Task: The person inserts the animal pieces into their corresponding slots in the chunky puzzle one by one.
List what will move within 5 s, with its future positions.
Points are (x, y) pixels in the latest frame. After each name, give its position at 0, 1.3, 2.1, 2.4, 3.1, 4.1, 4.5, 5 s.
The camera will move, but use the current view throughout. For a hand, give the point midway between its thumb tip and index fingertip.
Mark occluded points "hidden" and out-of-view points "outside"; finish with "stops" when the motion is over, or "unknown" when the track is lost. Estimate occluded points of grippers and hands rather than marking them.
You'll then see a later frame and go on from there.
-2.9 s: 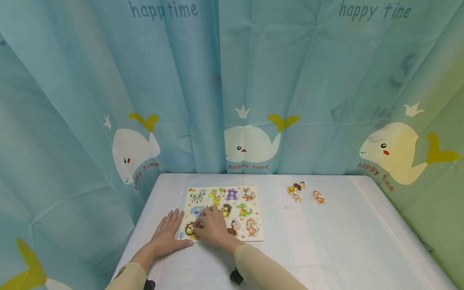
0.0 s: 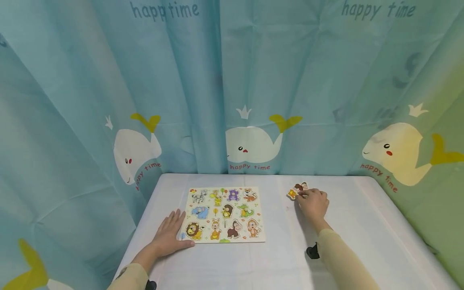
orange kangaroo puzzle piece: (294, 194) (291, 210) (279, 207) (266, 207) (241, 215) (217, 230) stops
right hand: (300, 197) (296, 211) (281, 207) (267, 207) (241, 215) (218, 228) (216, 229) (215, 230)

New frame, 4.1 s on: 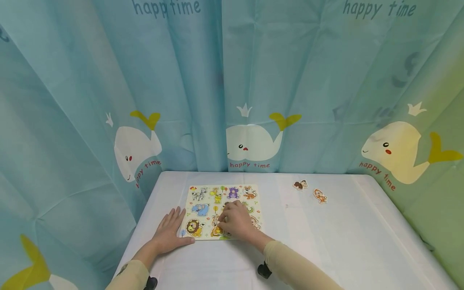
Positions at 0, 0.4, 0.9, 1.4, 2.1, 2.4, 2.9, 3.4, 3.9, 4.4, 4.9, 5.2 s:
right hand: (218, 225) (216, 227) (215, 227) (215, 227) (215, 228) (216, 227) (247, 207) (281, 199) (301, 194) (306, 187) stops

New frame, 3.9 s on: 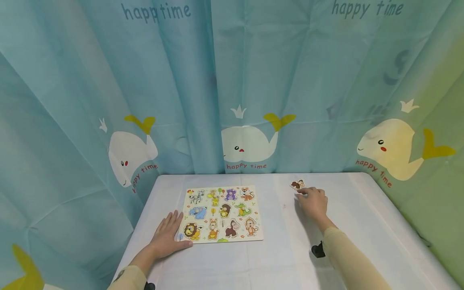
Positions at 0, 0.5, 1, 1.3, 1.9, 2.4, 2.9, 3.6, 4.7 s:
right hand: (298, 194) (303, 187) stops

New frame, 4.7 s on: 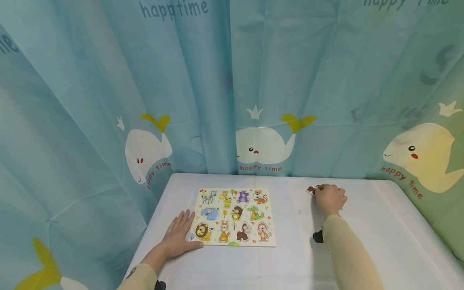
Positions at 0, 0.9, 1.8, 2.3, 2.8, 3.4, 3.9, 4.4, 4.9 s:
dark brown gorilla puzzle piece: (312, 189) (310, 188) (292, 193) (280, 200) (269, 211) (254, 223) (246, 230) (243, 232) (242, 233)
right hand: (320, 190) (316, 187) (297, 194) (284, 202) (272, 211) (257, 223) (250, 229) (246, 232) (245, 234)

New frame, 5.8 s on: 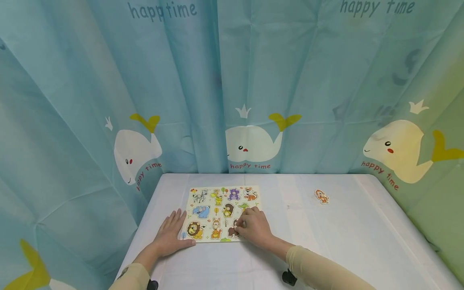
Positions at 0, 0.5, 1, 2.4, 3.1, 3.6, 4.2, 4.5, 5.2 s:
right hand: (237, 230) (237, 230) (237, 231) (298, 195) (322, 195) (326, 197) stops

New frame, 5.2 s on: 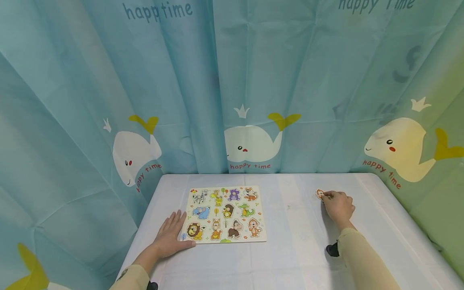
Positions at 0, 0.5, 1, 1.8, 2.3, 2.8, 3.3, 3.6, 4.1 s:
orange monkey puzzle piece: (322, 195) (322, 195) (320, 195) (298, 193) (285, 197) (273, 203) (265, 209) (261, 214) (257, 221)
right hand: (326, 197) (326, 197) (325, 197) (300, 193) (286, 198) (274, 204) (266, 211) (262, 216) (258, 223)

